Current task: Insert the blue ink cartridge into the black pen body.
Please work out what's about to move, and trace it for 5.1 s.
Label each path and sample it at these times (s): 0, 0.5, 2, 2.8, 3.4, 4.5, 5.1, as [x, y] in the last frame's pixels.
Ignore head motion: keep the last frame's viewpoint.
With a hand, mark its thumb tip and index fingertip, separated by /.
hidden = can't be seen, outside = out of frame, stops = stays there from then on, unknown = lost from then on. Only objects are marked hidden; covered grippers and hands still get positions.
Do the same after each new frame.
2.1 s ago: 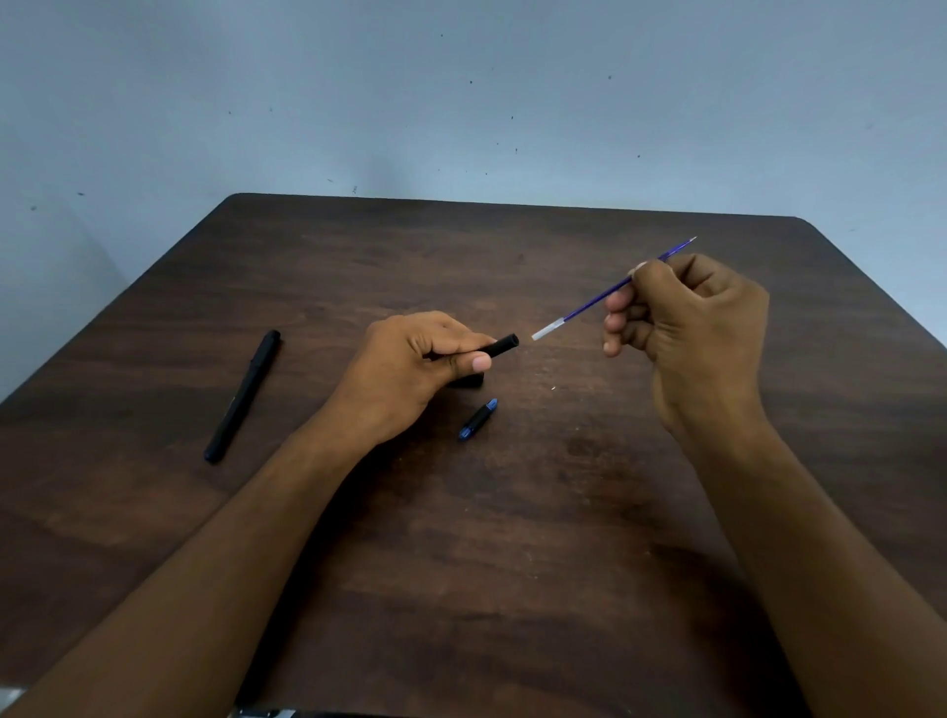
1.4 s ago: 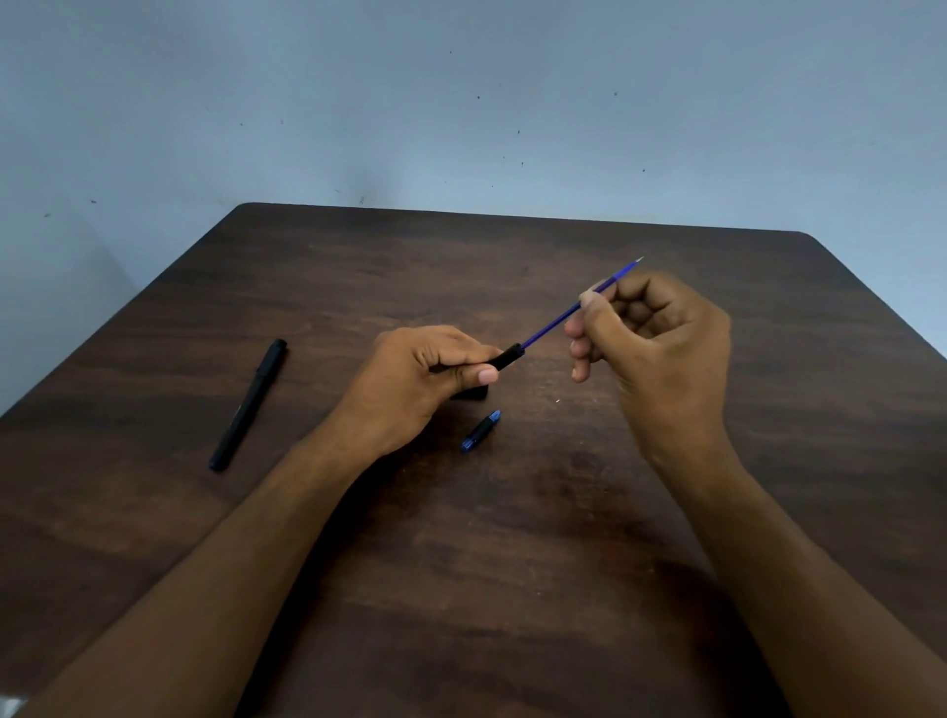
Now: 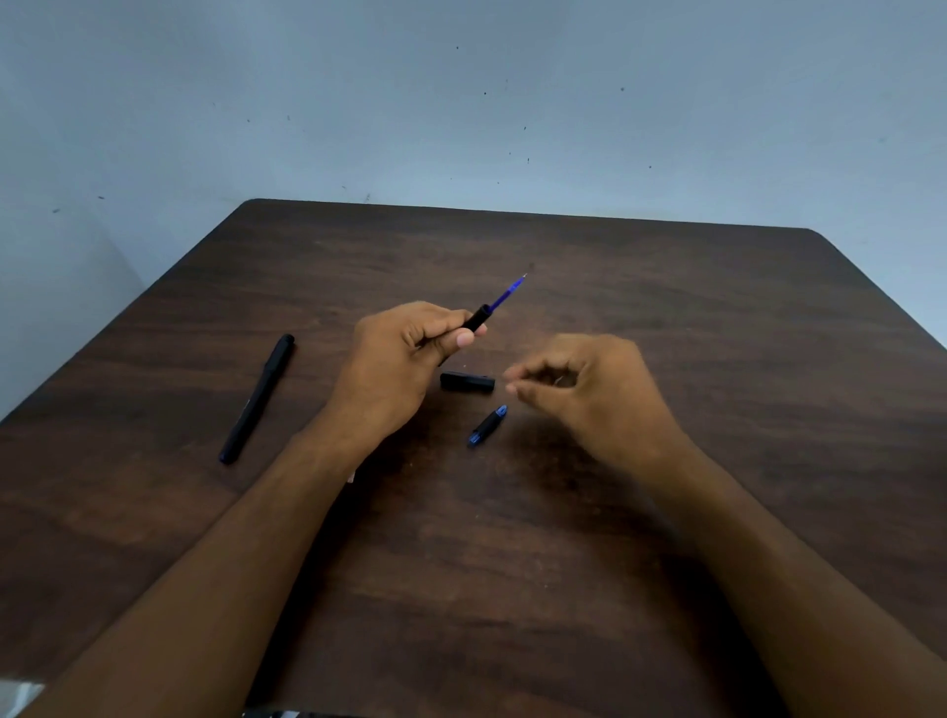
black pen body: [473, 321] [466, 317] [471, 336] [474, 339] [480, 347] stops
blue ink cartridge: [502, 298] [494, 296] [506, 325] [506, 333] hidden hidden hidden
black and blue pen grip tip: [487, 425] [487, 425] [570, 315] [559, 325] [531, 339] [534, 342] [526, 345]
left hand: [466, 333]/[478, 316] [461, 332]/[468, 311] [456, 343]/[470, 319] [460, 347]/[470, 322] [470, 356]/[481, 330] stops
right hand: [510, 385]/[503, 371] [496, 399]/[481, 384] [570, 311]/[565, 298] [559, 321]/[553, 307] [531, 342]/[533, 321] [528, 336]/[528, 337] [538, 337]/[543, 328]

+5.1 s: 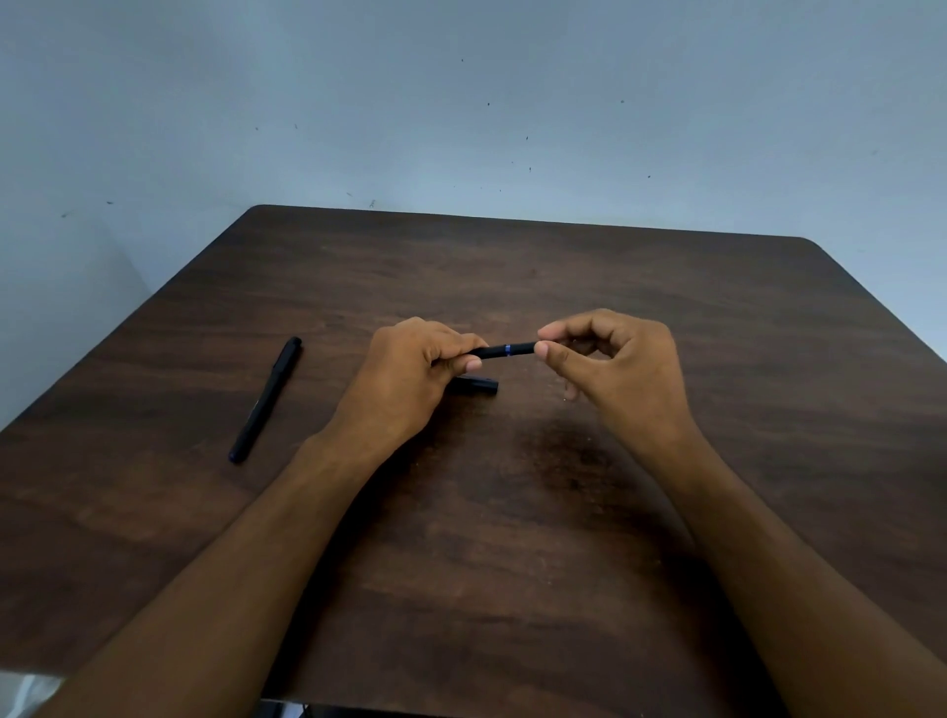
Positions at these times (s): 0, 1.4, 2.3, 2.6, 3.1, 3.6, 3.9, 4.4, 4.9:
black pen body: [485, 352] [485, 356] [485, 356] [490, 359] [488, 357] [488, 359] [488, 361] [453, 334] [454, 337]
black and blue pen grip tip: [530, 348] [532, 353] [531, 352] [530, 358] [526, 355] [525, 357] [525, 360] [495, 325] [496, 328]
left hand: [475, 358]/[488, 339] [474, 361]/[484, 340] [472, 358]/[484, 339] [479, 362]/[491, 344] [474, 359]/[488, 343] [477, 360]/[488, 348] [480, 359]/[492, 351] [438, 331]/[448, 328] [440, 333]/[449, 322]
right hand: [541, 341]/[546, 332] [530, 358]/[530, 345] [525, 340]/[532, 359] [535, 333]/[544, 376] [534, 343]/[543, 369] [533, 345]/[548, 381] [536, 344]/[562, 388] [522, 370]/[517, 358] [488, 373]/[481, 359]

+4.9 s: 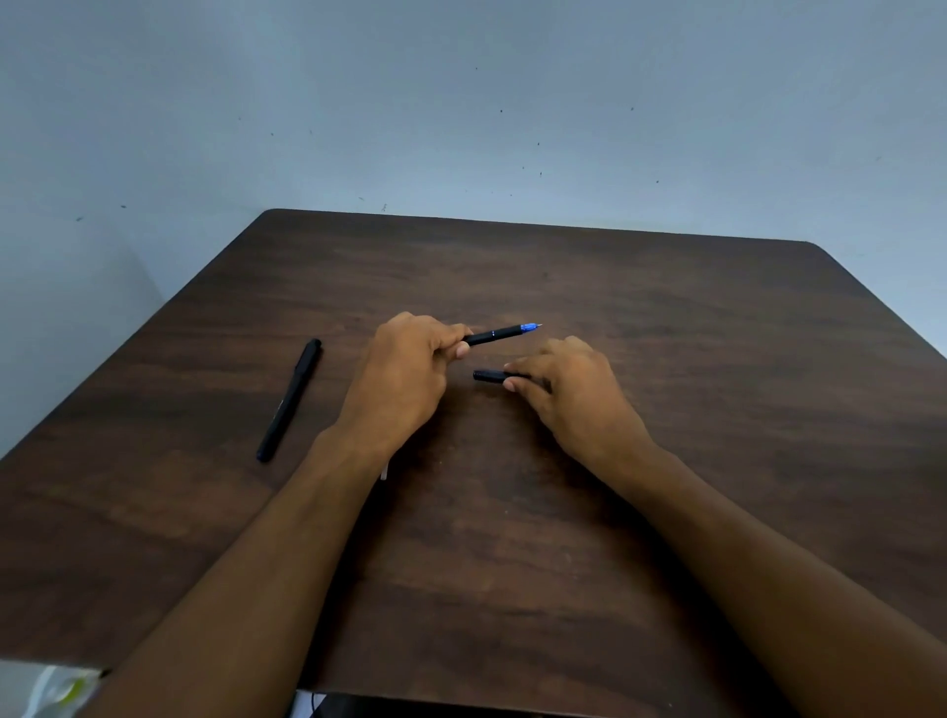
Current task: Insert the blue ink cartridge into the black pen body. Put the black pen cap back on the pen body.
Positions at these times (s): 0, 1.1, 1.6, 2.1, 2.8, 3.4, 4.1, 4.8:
black pen cap: [499, 376] [556, 346] [569, 331] [566, 335] [570, 333] [570, 339] stops
right hand: [507, 374]/[499, 361] [576, 339]/[577, 326] [571, 338]/[575, 305] [579, 330]/[558, 333] [571, 345]/[564, 326] [570, 346]/[555, 320] stops

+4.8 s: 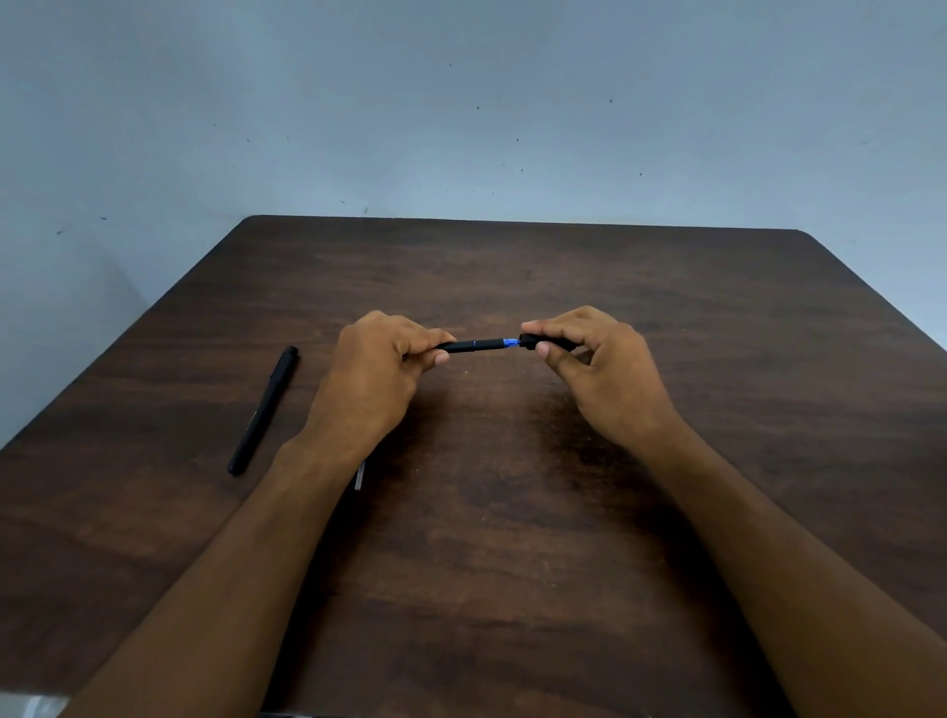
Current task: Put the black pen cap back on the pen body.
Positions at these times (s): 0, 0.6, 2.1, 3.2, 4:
black pen body: [454, 346] [466, 356] [469, 351] [344, 378] [242, 433]
black pen cap: [546, 342] [523, 354] [522, 346] [379, 346] [256, 379]
left hand: [441, 351]/[451, 329] [460, 361]/[471, 340] [464, 355]/[471, 332] [352, 375]/[346, 361] [252, 397]/[235, 401]
right hand: [543, 345]/[525, 322] [519, 358]/[508, 335] [515, 352]/[511, 326] [493, 370]/[491, 356] [491, 373]/[483, 366]

